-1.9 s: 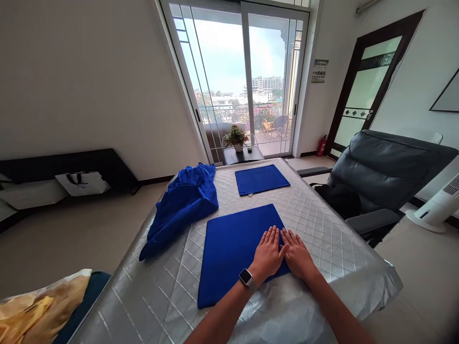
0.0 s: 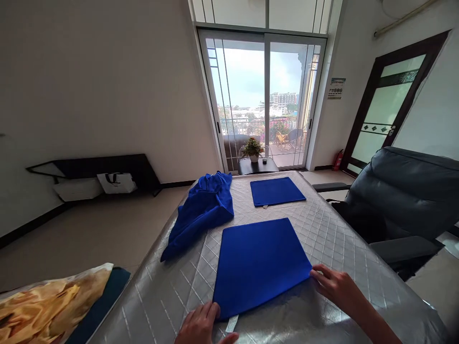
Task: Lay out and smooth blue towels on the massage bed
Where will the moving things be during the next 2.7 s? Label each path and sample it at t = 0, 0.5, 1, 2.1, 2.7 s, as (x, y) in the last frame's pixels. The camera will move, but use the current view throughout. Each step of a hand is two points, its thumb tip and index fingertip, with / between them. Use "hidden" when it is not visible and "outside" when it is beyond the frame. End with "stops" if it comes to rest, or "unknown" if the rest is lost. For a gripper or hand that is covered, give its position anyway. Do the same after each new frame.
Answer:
folded blue towel: (261, 264) (259, 259) (278, 273) (276, 175) (277, 188)
right hand: (319, 276)/(310, 277) (315, 263)/(305, 262) (368, 245)/(353, 230) (302, 172)/(300, 172) (304, 199)/(301, 198)

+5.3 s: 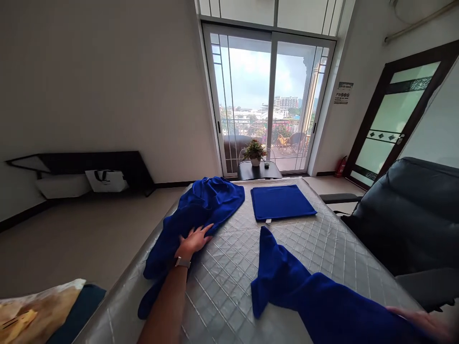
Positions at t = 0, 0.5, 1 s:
long blue towel: hidden (332, 305) (327, 343)
left hand: (209, 236)/(212, 227) (271, 238)/(272, 228) (233, 287)/(234, 279)

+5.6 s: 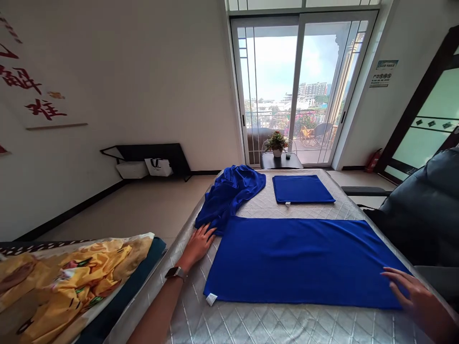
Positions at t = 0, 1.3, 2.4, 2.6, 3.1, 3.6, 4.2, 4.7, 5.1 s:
left hand: (214, 235)/(217, 228) (222, 317)/(225, 288) (239, 238)/(239, 226) (239, 237)/(239, 226) (238, 237)/(237, 224) (236, 237)/(236, 225) (234, 236)/(234, 224) stops
right hand: (380, 279)/(372, 276) (339, 311)/(333, 281) (266, 243)/(266, 231) (278, 241)/(278, 230) (327, 235)/(326, 225) (353, 233)/(354, 225) (297, 238)/(295, 227) (303, 236)/(302, 225) (349, 234)/(351, 225)

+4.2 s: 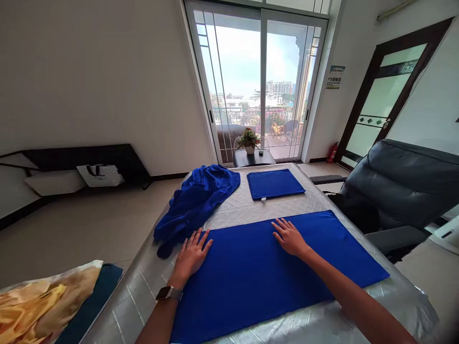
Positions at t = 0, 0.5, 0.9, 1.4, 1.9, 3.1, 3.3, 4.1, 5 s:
left hand: (209, 244)/(208, 230) (208, 245)/(205, 232) (209, 246)/(205, 232) (198, 241)/(199, 232) (200, 242)/(203, 235) (203, 243)/(203, 234) (203, 243)/(203, 234) (220, 247)/(216, 233) (219, 247)/(216, 233)
right hand: (274, 233)/(272, 222) (280, 230)/(278, 220) (319, 220)/(320, 211) (320, 219)/(321, 211) (245, 242)/(241, 231) (319, 220)/(321, 212) (322, 220)/(325, 212) (263, 239)/(266, 223) (312, 232)/(318, 221)

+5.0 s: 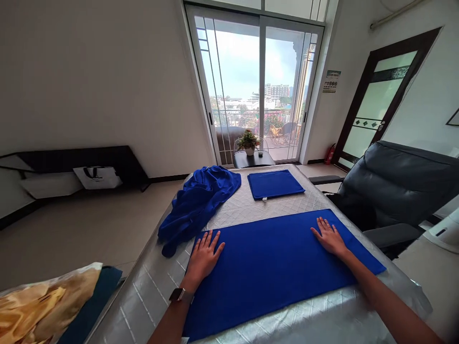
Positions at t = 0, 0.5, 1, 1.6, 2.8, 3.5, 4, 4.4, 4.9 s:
left hand: (222, 245)/(219, 232) (222, 246)/(219, 232) (222, 246)/(219, 232) (221, 246)/(219, 232) (216, 302)/(212, 277) unknown
right hand: (312, 230)/(318, 219) (326, 225)/(330, 217) (249, 273)/(252, 250) (325, 248)/(329, 235) (341, 248)/(344, 234) (277, 275)/(277, 253) (335, 250)/(339, 235) (338, 249)/(341, 235) (338, 251)/(341, 236)

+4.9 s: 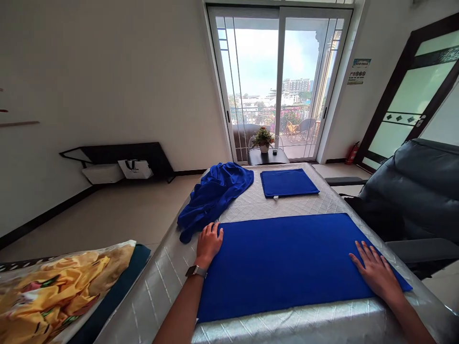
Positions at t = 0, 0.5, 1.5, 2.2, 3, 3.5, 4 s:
right hand: (352, 259)/(357, 243) (324, 241)/(326, 231) (280, 229)/(282, 218) (335, 221)/(339, 214) (307, 222)/(307, 214) (244, 241)/(248, 225) (299, 225)/(305, 214)

